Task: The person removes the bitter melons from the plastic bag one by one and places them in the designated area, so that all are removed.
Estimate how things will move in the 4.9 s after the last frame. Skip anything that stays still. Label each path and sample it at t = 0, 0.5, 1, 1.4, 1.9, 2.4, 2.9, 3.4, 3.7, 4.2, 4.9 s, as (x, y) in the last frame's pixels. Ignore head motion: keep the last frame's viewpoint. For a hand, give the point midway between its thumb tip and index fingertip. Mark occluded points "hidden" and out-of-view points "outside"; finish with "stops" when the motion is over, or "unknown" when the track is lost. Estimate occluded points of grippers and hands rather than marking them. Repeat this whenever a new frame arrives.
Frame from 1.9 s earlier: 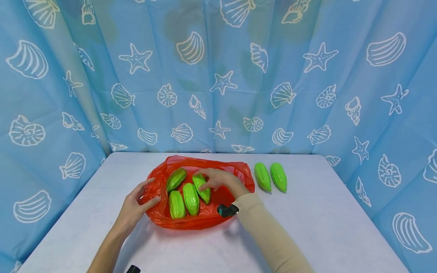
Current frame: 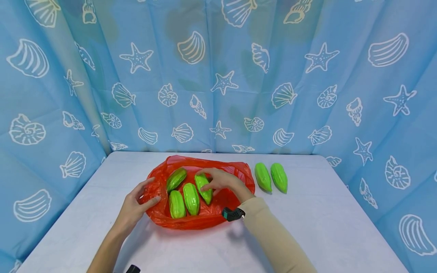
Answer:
green bitter melon: (203, 188) (207, 187) (210, 188) (214, 187) (223, 183) (235, 184) (243, 184) (253, 184) (258, 185) (266, 182) (275, 178)
right hand: (203, 180) (206, 180) (209, 180) (214, 180) (223, 177) (235, 177) (243, 178) (252, 178) (258, 177) (265, 174) (274, 171)

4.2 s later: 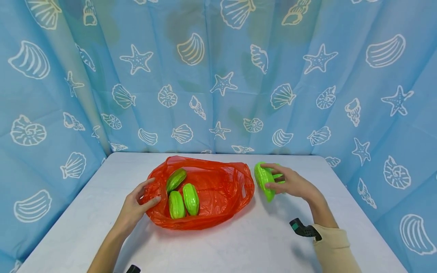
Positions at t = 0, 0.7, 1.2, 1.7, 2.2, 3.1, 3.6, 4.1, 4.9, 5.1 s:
green bitter melon: (265, 182) (274, 178) (288, 175) (294, 176) (294, 178) (292, 179) (291, 179) stops
right hand: (265, 174) (274, 171) (288, 167) (293, 167) (293, 169) (292, 171) (291, 170) (289, 171) (290, 169) (291, 168)

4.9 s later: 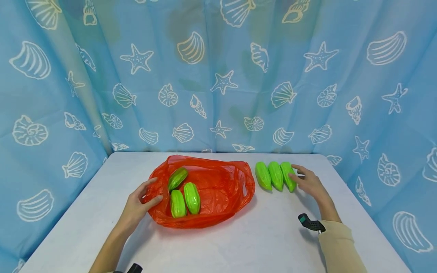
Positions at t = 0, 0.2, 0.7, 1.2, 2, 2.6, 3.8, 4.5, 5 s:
right hand: (291, 168) (291, 167) (285, 163) (268, 163) (237, 165) (217, 174) (196, 185) stops

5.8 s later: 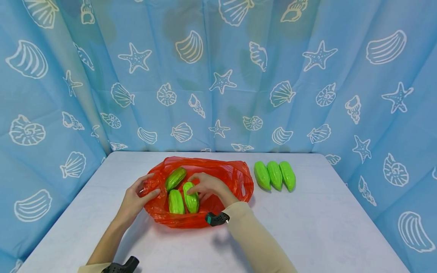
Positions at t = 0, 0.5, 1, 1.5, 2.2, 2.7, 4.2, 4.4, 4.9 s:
green bitter melon: (191, 197) (195, 196) (201, 193) (209, 191) (229, 191) (242, 189) (265, 195) (267, 197) (270, 202)
right hand: (193, 186) (196, 183) (201, 179) (209, 177) (228, 176) (243, 174) (264, 180) (265, 182) (268, 187)

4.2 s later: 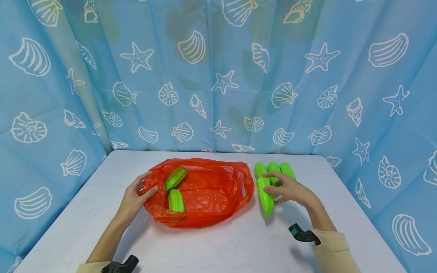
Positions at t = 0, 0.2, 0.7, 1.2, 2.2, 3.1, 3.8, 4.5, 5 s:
green bitter melon: (266, 196) (267, 198) (270, 204) (272, 206) (271, 206) (272, 207) (272, 207) (274, 211) (274, 211)
right hand: (264, 181) (266, 183) (269, 188) (270, 189) (269, 189) (270, 189) (272, 189) (275, 183) (273, 181)

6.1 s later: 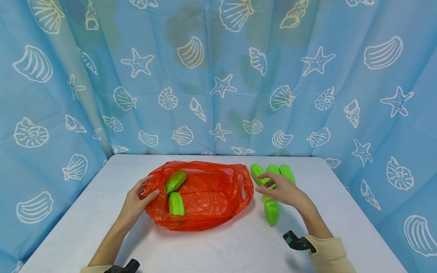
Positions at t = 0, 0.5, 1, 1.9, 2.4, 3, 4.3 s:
right hand: (259, 182) (251, 187) (245, 188) (228, 184) (222, 183) (212, 184) (188, 194)

